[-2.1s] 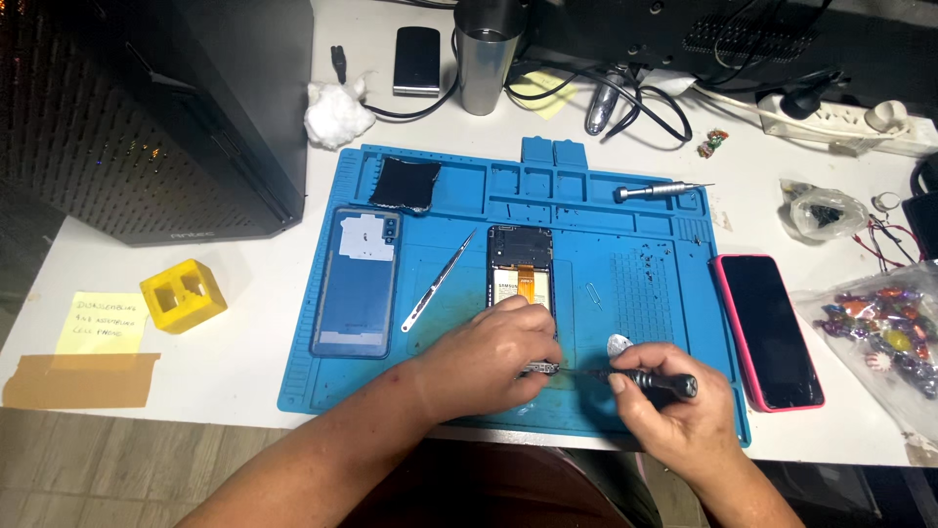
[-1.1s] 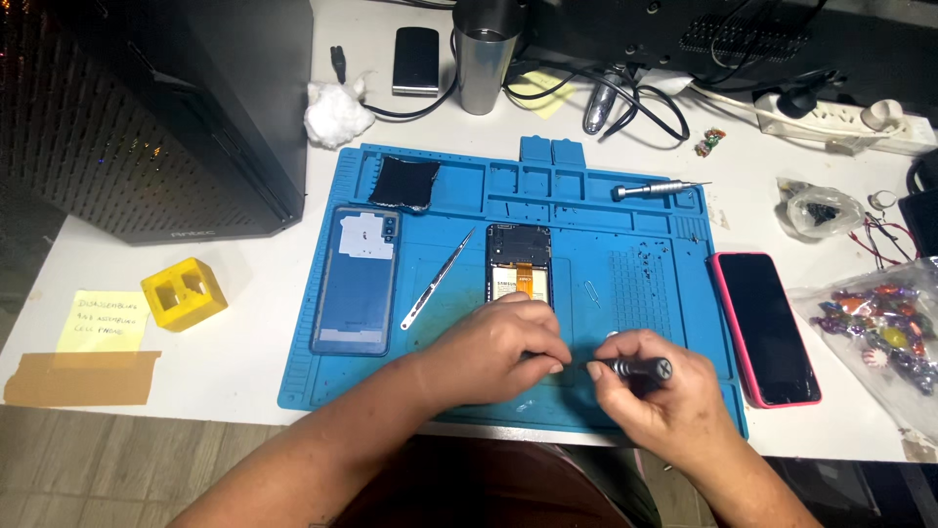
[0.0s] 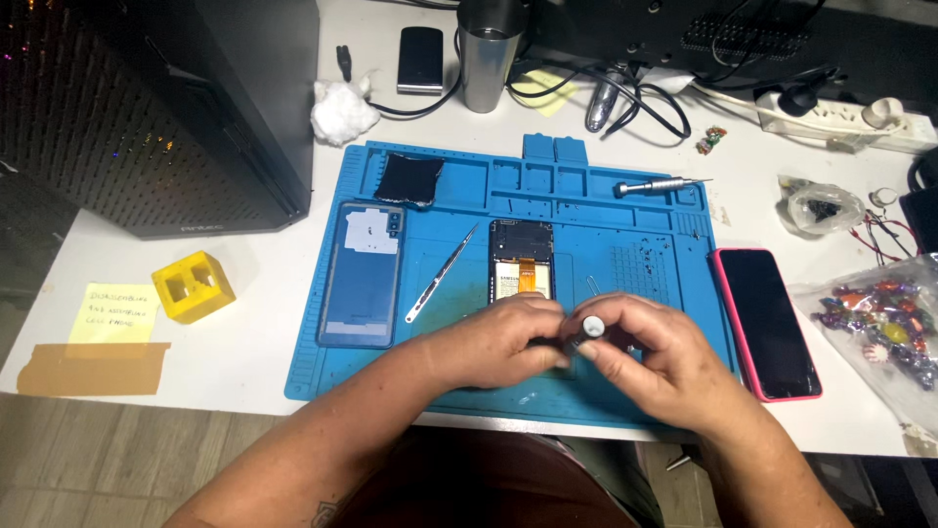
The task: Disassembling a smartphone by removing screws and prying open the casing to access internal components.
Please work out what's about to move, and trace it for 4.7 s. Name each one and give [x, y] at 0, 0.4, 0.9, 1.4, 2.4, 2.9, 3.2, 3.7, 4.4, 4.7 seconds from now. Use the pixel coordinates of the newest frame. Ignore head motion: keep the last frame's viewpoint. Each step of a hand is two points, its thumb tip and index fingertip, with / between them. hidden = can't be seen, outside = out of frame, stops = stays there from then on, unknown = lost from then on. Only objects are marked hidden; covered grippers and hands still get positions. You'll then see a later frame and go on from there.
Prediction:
dark patterned precision screwdriver: [577, 333] [592, 339] [598, 332] [592, 341] [585, 340] [582, 353] [575, 338] [580, 338] [582, 346] [597, 340]
left hand: [566, 353]/[569, 355] [579, 353]/[579, 356] [583, 357]/[586, 348] [584, 363]/[572, 351] [566, 353]/[584, 349] [551, 359]/[566, 364] [569, 358]/[555, 352] [558, 351]/[557, 359] stops
right hand: [583, 345]/[580, 332] [580, 356]/[589, 329] [573, 347]/[598, 331] [562, 359]/[581, 337] [560, 359]/[557, 341] [576, 368]/[548, 351] [550, 357]/[595, 355] [559, 358]/[579, 345] [561, 362]/[570, 352] [547, 346]/[599, 341]

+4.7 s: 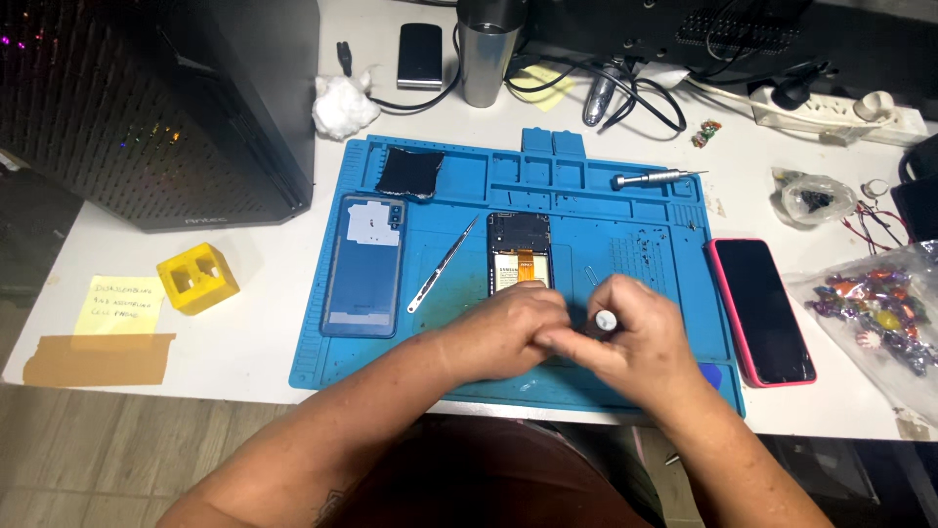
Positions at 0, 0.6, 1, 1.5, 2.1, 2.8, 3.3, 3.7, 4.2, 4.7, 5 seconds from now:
dark patterned precision screwdriver: [595, 326] [587, 319] [589, 315] [570, 334] [575, 322] [626, 310] [673, 284] [637, 307] [616, 323] [612, 330] [585, 326]
left hand: [561, 339]/[557, 347] [564, 341]/[561, 345] [569, 345]/[564, 346] [556, 343]/[561, 349] [562, 342]/[571, 341] [557, 335]/[572, 338] [543, 350]/[543, 360] [542, 347]/[553, 337] [541, 351]/[554, 341] [543, 353]/[556, 345] [554, 334]/[564, 337]
right hand: [546, 333]/[597, 327] [545, 340]/[588, 322] [562, 339]/[603, 334] [559, 351]/[561, 332] [557, 339]/[577, 329] [592, 323]/[600, 308] [643, 285]/[653, 270] [620, 321]/[617, 295] [593, 334]/[591, 315] [586, 335]/[586, 321] [572, 338]/[555, 298]

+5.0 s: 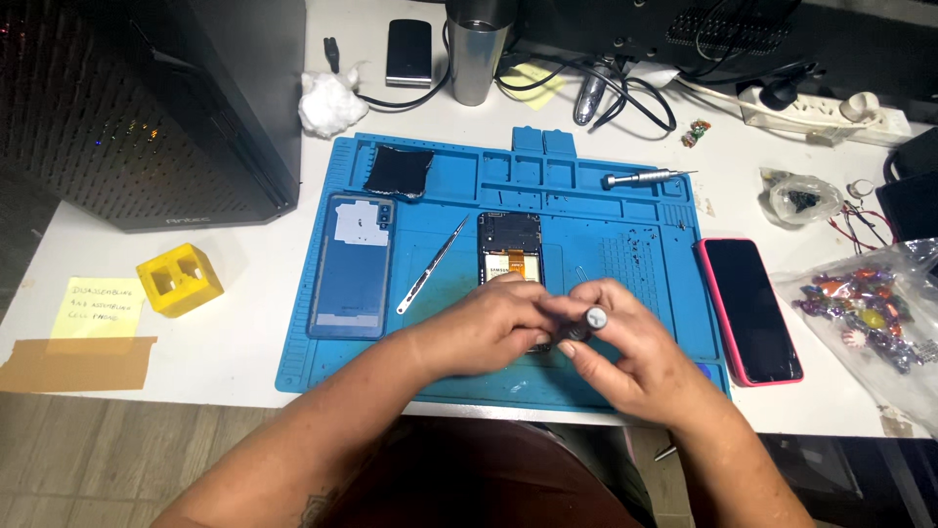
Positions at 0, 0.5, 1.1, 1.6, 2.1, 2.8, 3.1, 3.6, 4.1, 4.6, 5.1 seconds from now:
dark patterned precision screwdriver: [577, 327] [573, 324] [559, 332] [561, 329] [570, 335] [601, 295] [650, 266] [623, 263] stops
silver precision screwdriver: [645, 177] [645, 177] [645, 177] [645, 177] [645, 177] [645, 177] [645, 177] [640, 179] [646, 237] [595, 324] [590, 329]
left hand: [546, 335]/[556, 337] [552, 339]/[555, 342] [558, 343]/[557, 345] [557, 346]/[552, 345] [556, 344]/[553, 338] [547, 331]/[557, 331] [536, 357]/[536, 360] [546, 344]/[543, 354] [532, 330]/[554, 321] [532, 345]/[560, 336] [537, 348]/[557, 343]
right hand: [564, 339]/[547, 299] [567, 339]/[556, 322] [556, 337]/[551, 311] [556, 334]/[564, 306] [570, 327]/[555, 322] [604, 298]/[602, 270] [633, 271]/[641, 237] [640, 199]/[640, 175] [622, 257]/[627, 232] [574, 337]/[580, 309] [570, 340]/[574, 318]

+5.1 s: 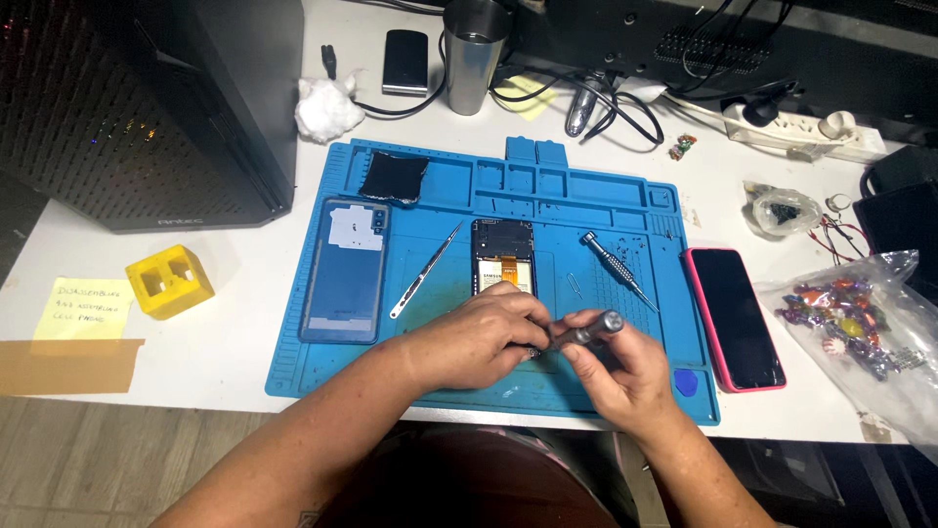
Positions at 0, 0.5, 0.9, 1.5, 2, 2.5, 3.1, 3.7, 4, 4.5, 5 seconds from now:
silver precision screwdriver: [583, 334] [555, 338] [561, 327] [565, 329] [564, 330] [575, 334] [572, 335] [567, 329] [560, 338] [570, 333] [568, 342]
left hand: [530, 353]/[550, 349] [547, 355]/[545, 351] [567, 360]/[555, 335] [548, 353]/[568, 331] [553, 355]/[560, 328] [546, 344]/[557, 342] [557, 359]/[563, 341] [550, 357]/[561, 332] [539, 345]/[551, 340] [550, 348]/[557, 334] [539, 341]/[564, 332]
right hand: [563, 345]/[567, 324] [548, 347]/[535, 326] [545, 339]/[564, 324] [560, 333]/[547, 318] [549, 337]/[557, 330] [557, 339]/[549, 331] [536, 346]/[568, 329] [546, 341]/[574, 340] [536, 353]/[552, 329] [529, 336]/[583, 337] [544, 352]/[568, 343]

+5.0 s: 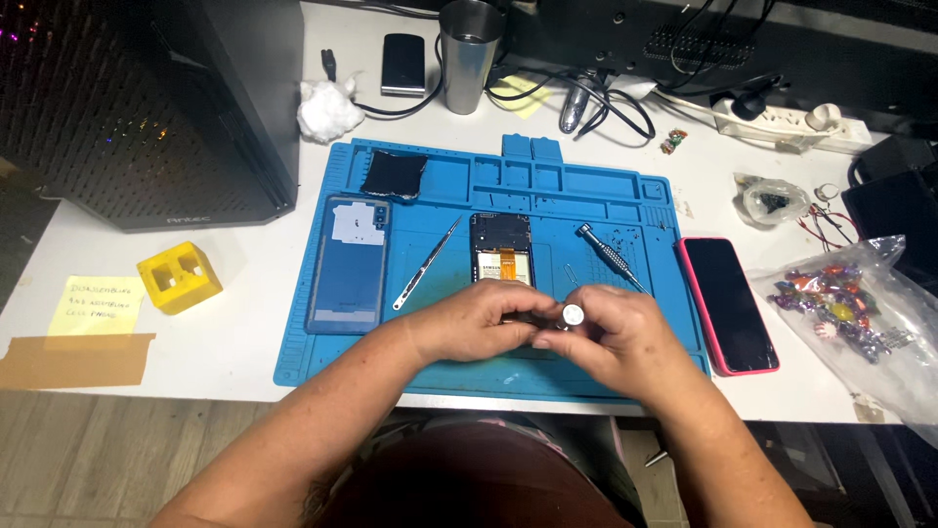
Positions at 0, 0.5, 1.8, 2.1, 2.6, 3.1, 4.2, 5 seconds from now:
silver precision screwdriver: [564, 321] [597, 326] [595, 201] [597, 201] [597, 207] [593, 210] [598, 208] [601, 207]
left hand: [538, 328]/[562, 319] [530, 348]/[542, 342] [524, 359]/[531, 352] [522, 358]/[528, 352] [521, 324]/[529, 325] stops
right hand: [542, 338]/[566, 328] [560, 311]/[592, 329] [581, 205]/[587, 197] [584, 205]/[588, 196] [583, 214]/[588, 202] [581, 217]/[585, 205] [585, 215]/[589, 202] [589, 209]/[594, 197]

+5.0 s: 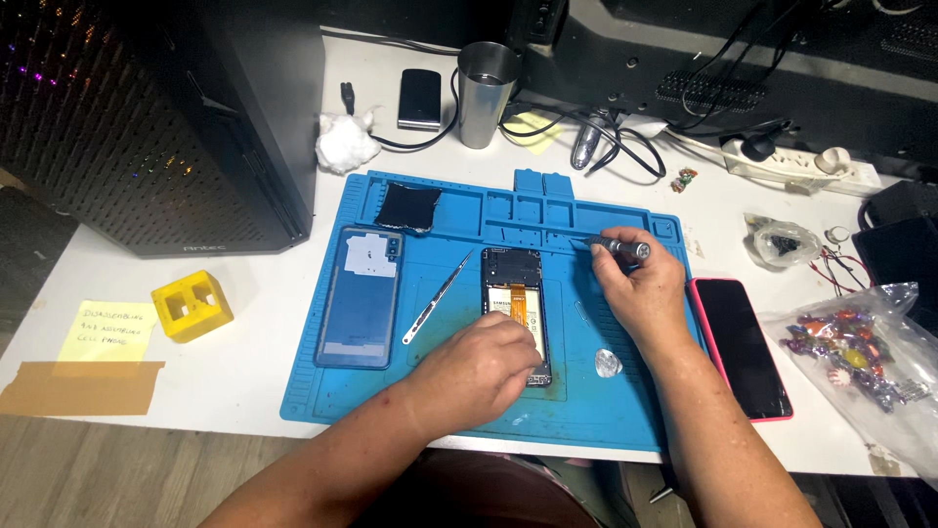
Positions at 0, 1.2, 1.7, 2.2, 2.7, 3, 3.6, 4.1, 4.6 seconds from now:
silver precision screwdriver: [611, 246] [592, 375] [588, 375] [589, 374] [588, 374] [594, 373] [590, 380] stops
left hand: [527, 364]/[538, 367] [492, 397]/[505, 370] [491, 396]/[506, 372] [493, 396]/[506, 371] [499, 395]/[519, 378] [501, 393]/[526, 381] stops
right hand: [599, 248]/[604, 236] [587, 382]/[581, 367] [582, 382]/[576, 368] [580, 380]/[575, 369] [579, 380]/[575, 369] [588, 378]/[583, 365] [579, 385]/[577, 372] [575, 386]/[574, 375] [571, 388]/[569, 376]

